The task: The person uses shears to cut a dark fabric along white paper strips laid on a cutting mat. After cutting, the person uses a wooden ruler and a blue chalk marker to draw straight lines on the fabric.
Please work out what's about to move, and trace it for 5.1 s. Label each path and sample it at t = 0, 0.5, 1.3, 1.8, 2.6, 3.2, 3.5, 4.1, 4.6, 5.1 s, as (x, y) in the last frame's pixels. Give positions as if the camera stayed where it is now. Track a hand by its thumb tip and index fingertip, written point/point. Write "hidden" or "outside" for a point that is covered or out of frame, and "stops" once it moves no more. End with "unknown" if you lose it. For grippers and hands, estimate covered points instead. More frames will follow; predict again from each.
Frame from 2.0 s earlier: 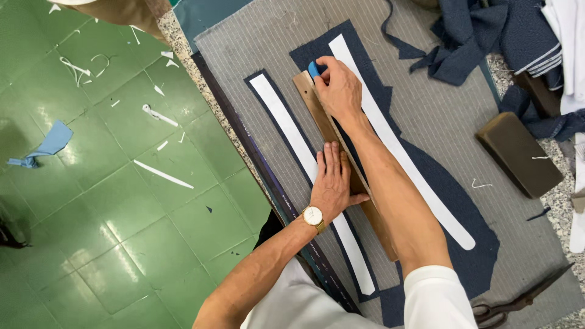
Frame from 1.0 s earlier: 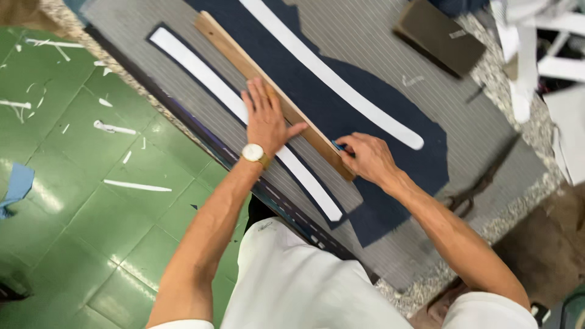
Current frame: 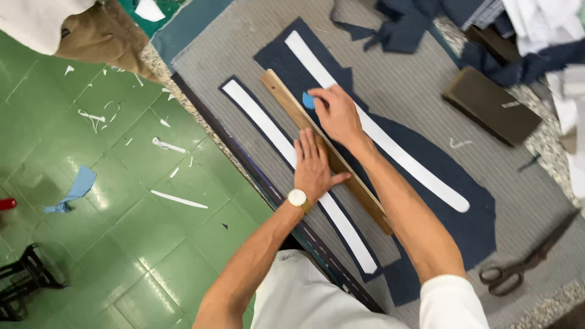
wooden ruler: (328, 154) (325, 148) (324, 147) (327, 149) (349, 212) (344, 209) (343, 205) (340, 194) (332, 179) (330, 172)
blue tailor's chalk: (308, 101) (277, 73) (331, 139) (413, 241) (453, 290) (441, 295) (440, 297) (438, 299) stops
left hand: (354, 180)/(318, 136) (352, 173)/(316, 137) (353, 178)/(319, 136) (355, 180)/(318, 136) (421, 302)/(418, 286) (414, 296)/(410, 286) (412, 293)/(409, 284) (404, 280)/(401, 274) (384, 247)/(385, 239) (362, 199)/(335, 178)
right hand: (315, 101)/(310, 93) (278, 62)/(278, 64) (334, 138)/(341, 145) (414, 240)/(416, 243) (465, 299)/(463, 289) (452, 302)/(449, 293) (451, 304)/(448, 295) (449, 306)/(445, 297) stops

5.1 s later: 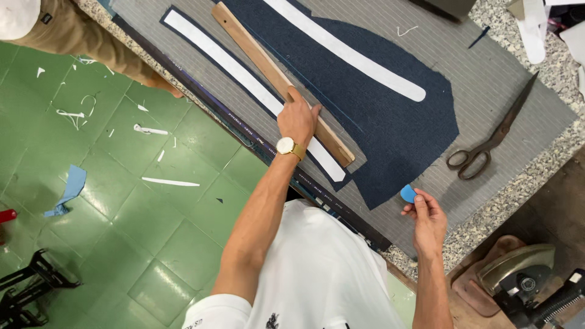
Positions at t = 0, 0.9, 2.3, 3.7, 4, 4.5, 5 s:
wooden ruler: (283, 84) (303, 155) (294, 171) (298, 163) stops
blue tailor's chalk: (408, 194) (424, 158) (382, 126) stops
left hand: (321, 108)/(290, 90) (288, 182)/(286, 161) (294, 184)/(294, 163) (295, 175)/(294, 154) stops
right hand: (418, 197)/(415, 190) (414, 158)/(422, 149) (378, 130)/(377, 122) (375, 127)/(374, 124) stops

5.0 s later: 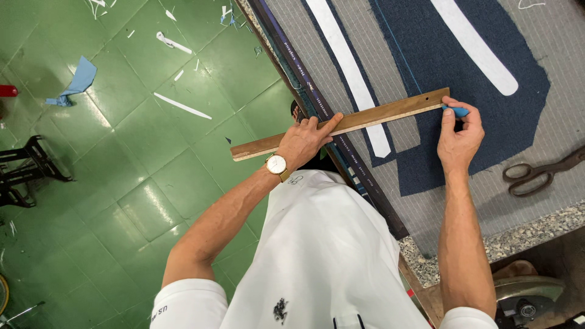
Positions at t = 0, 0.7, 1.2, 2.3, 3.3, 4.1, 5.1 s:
wooden ruler: (340, 124) (338, 126) (334, 129) (334, 132) (334, 133) (333, 133) (329, 134)
blue tailor's chalk: (457, 111) (462, 111) (477, 121) (454, 102) (458, 98) stops
right hand: (450, 109)/(449, 105) (453, 111)/(453, 107) (471, 123)/(474, 115) (449, 109)/(457, 97) (454, 105)/(469, 88) (450, 101)/(459, 85) (453, 103)/(467, 82)

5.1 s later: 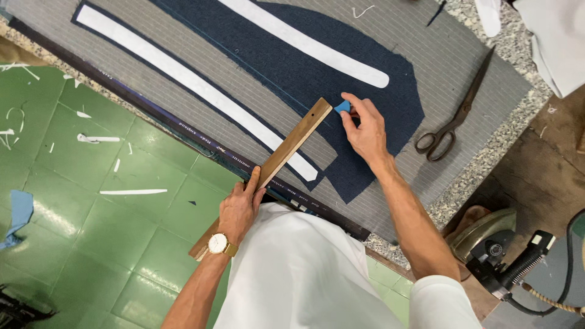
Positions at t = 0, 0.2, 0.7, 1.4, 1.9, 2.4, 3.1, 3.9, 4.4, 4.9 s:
wooden ruler: (261, 179) (261, 179) (261, 179) (229, 156) (87, 79) (94, 73) (90, 73) (89, 73) (102, 36) (234, 56)
blue tailor's chalk: (343, 107) (341, 106) (338, 108) (313, 74) outside outside outside outside (388, 84) (347, 144)
left hand: (265, 191)/(260, 168) (265, 190)/(260, 168) (265, 190)/(260, 168) (232, 166)/(227, 146) (97, 84)/(82, 63) (101, 82)/(88, 62) (98, 81)/(87, 61) (96, 79)/(86, 60) (111, 75)/(101, 64) (246, 70)/(238, 70)
right hand: (345, 113)/(345, 94) (343, 112)/(340, 95) (341, 113)/(334, 98) (315, 80)/(317, 56) outside outside outside outside (387, 90)/(403, 73) (344, 145)/(343, 142)

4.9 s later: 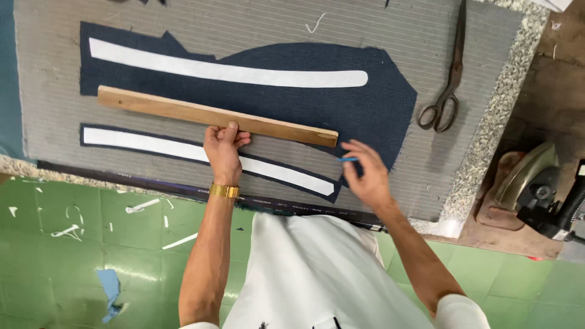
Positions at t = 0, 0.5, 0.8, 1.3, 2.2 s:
wooden ruler: (218, 117) (224, 113) (225, 113) stops
blue tailor's chalk: (348, 159) (332, 154) stops
left hand: (232, 124)/(226, 126) (232, 120)/(232, 126) (232, 121)/(194, 110) (238, 121)/(198, 110) (240, 119)/(200, 107)
right hand: (346, 162)/(344, 158) (329, 156)/(328, 153) stops

